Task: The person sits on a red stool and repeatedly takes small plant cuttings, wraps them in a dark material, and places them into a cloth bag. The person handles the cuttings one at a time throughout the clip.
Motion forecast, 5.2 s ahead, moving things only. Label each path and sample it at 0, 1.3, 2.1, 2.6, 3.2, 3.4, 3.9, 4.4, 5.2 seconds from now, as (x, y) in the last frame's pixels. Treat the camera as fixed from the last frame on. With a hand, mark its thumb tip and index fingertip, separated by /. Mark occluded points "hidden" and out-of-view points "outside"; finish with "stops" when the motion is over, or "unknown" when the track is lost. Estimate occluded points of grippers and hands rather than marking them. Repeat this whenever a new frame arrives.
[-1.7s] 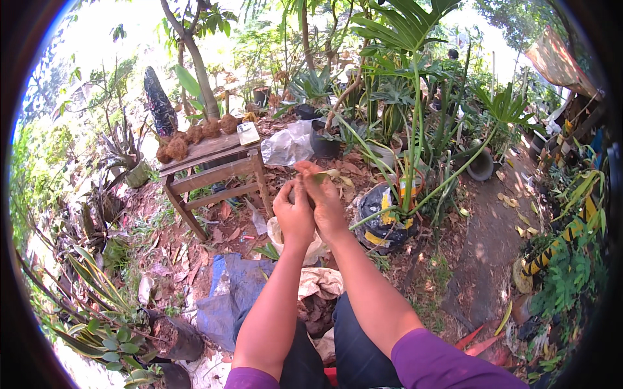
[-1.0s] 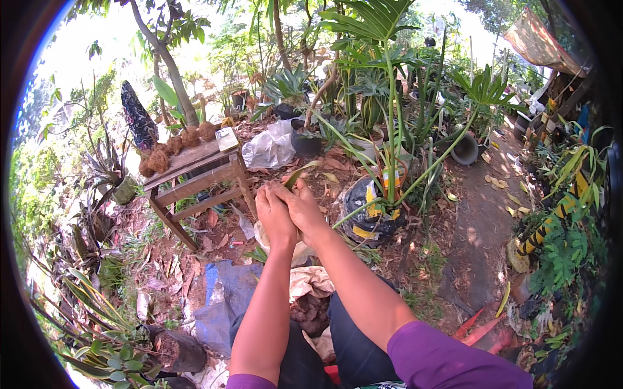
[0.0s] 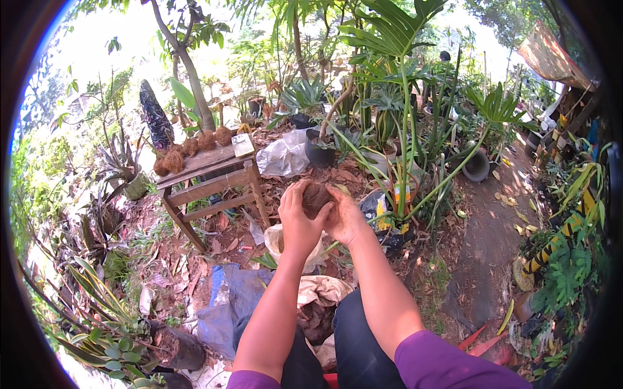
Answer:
soil ball with green leaf cutting: (315, 199) (391, 208) (371, 229) (332, 221) (338, 222) (342, 221) (349, 213) (365, 217) (355, 215)
left hand: (328, 206)/(307, 182) (367, 239)/(370, 206) (363, 212)/(362, 203) (317, 205)/(330, 205) (327, 203)/(339, 207) (329, 200)/(339, 200) (332, 204)/(345, 194) (366, 221)/(363, 200) (344, 212)/(343, 201)
right hand: (330, 185)/(312, 188) (394, 181)/(385, 189) (371, 202)/(362, 206) (323, 220)/(329, 203) (389, 190)/(425, 169) (345, 206)/(371, 178) (342, 194)/(340, 190) (369, 193)/(363, 199) (361, 194)/(346, 195)

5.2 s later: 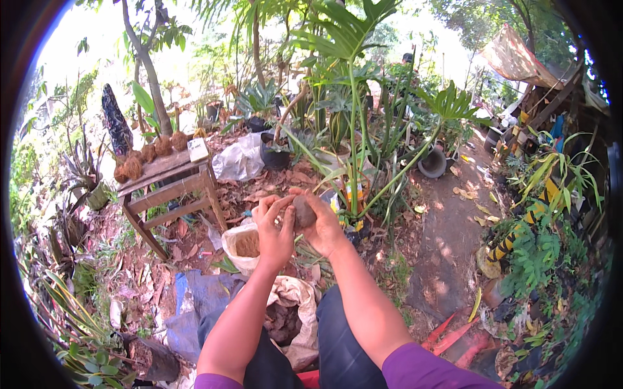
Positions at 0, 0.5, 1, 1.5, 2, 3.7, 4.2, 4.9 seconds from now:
soil ball with green leaf cutting: (302, 212) (311, 217) (303, 215) (274, 265) (280, 293) stops
small lump of dark clay: hidden hidden hidden (227, 281) (229, 278) (272, 251) (249, 246) (231, 255)
left hand: (293, 210)/(291, 200) (278, 273)/(273, 262) (268, 317)/(265, 313) (224, 279)/(231, 264) (225, 272)/(225, 263) (274, 250)/(264, 258) (251, 252)/(242, 257) (224, 258)/(229, 262)
right hand: (308, 192)/(294, 194) (313, 187)/(301, 199) (283, 218)/(291, 218) (270, 264)/(277, 264) (257, 254)/(262, 262) (277, 232)/(274, 241) (257, 213)/(257, 222) (242, 227)/(242, 232)

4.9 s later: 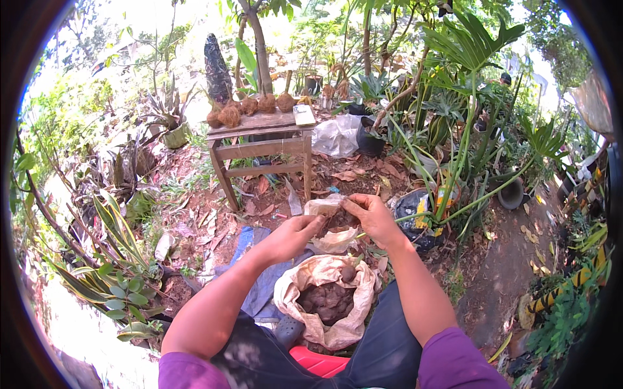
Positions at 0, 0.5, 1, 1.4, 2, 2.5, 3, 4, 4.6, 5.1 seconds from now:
small lump of dark clay: (326, 224) (337, 221) (309, 224) (307, 215) (306, 209) (305, 212) (305, 223) (316, 234) (313, 230) (318, 222)
left hand: (321, 224)/(322, 230) (335, 232)/(329, 240) (309, 225)/(313, 220) (301, 211)/(313, 213) (304, 206)/(306, 189) (304, 200)/(310, 185) (306, 203)/(314, 208) (323, 232)/(333, 216) (320, 225)/(329, 203) (322, 209)/(329, 206)
right hand: (344, 200)/(342, 205) (338, 198)/(335, 205) (358, 205)/(357, 206) (324, 244)/(323, 237) (306, 229)/(312, 197) (308, 225)/(309, 210) (299, 259)/(291, 241) (305, 246)/(308, 213) (312, 230)/(309, 216) (314, 219)/(308, 214)

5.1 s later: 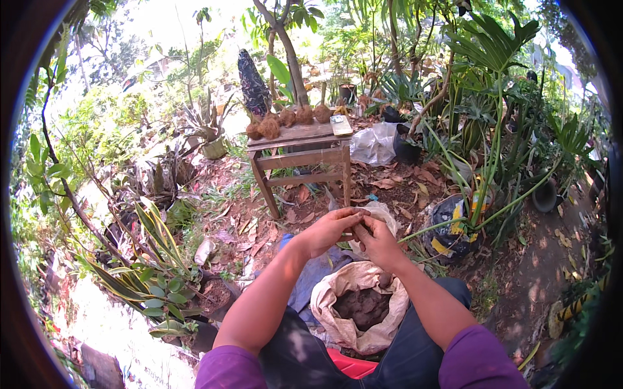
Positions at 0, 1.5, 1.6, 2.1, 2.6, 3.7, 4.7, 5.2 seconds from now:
small lump of dark clay: (357, 229) (360, 231) (360, 230) (361, 222) (360, 219) (362, 199) (360, 224) (356, 208)
left hand: (361, 215)/(367, 213) (359, 221)/(361, 232) (360, 217)/(362, 231) (359, 214)/(359, 221) (356, 207)/(364, 212) (362, 198)/(359, 198) (357, 229)/(353, 224) (359, 208)/(352, 211)
right hand: (353, 225)/(348, 221) (359, 213)/(355, 233) (361, 210)/(355, 233) (363, 207)/(360, 228) (363, 209)/(356, 222) (366, 235)/(372, 243) (384, 276)/(404, 275) (385, 280)/(396, 277)

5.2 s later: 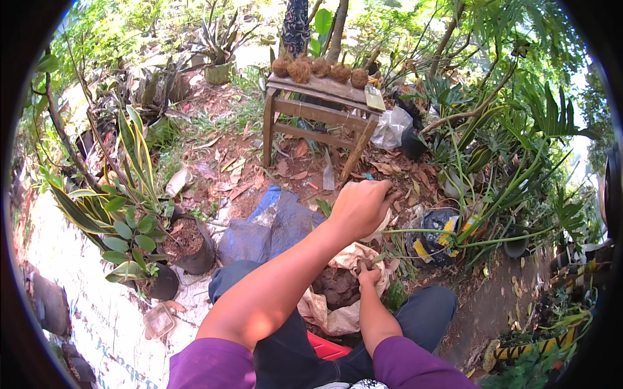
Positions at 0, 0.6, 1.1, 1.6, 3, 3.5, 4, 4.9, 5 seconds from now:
soil ball with green leaf cutting: (365, 265) (370, 250) (430, 213) (429, 218) (434, 225) (434, 229) (439, 231) (428, 216) (426, 213)
small lump of dark clay: (392, 195) (390, 204) (400, 199) (409, 200) (426, 216) hidden hidden hidden hidden
left hand: (398, 197)/(386, 196) (391, 203)/(382, 205) (397, 200)/(397, 188) (409, 198)/(416, 185) (424, 224)/(434, 214) (429, 244)/(438, 223) (432, 243)/(440, 223) (424, 225)/(423, 206) (427, 224)/(423, 199)
right hand: (360, 263)/(370, 264) (375, 242)/(374, 246) (451, 194)/(437, 178) (443, 211)/(436, 205) (442, 215)/(440, 206) (445, 215)/(440, 210) (450, 217)/(447, 215) (444, 209)/(430, 199) (444, 208)/(426, 196)

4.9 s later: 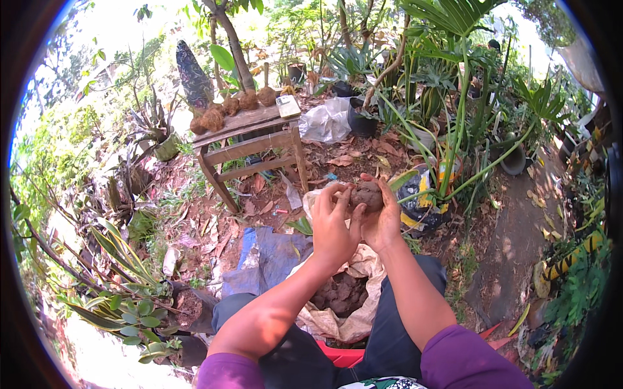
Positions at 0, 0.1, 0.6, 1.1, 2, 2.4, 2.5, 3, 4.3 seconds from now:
soil ball with green leaf cutting: (366, 196) (360, 195) (359, 196) (343, 212) (347, 212) (351, 201) (350, 201) (347, 204) (276, 228)
left hand: (364, 208)/(352, 191) (365, 207)/(348, 184) (366, 208)/(359, 179) (352, 220)/(352, 184) (354, 222)/(359, 183) (348, 217)/(344, 169) (342, 219)/(342, 173) (335, 218)/(342, 181) (286, 228)/(267, 215)
right hand: (383, 180)/(364, 178) (380, 179)/(354, 177) (378, 182)/(351, 180) (354, 190)/(331, 190) (357, 191)/(331, 192) (359, 194)/(338, 183) (341, 212)/(340, 185) (328, 227)/(343, 192) (308, 277)/(309, 269)

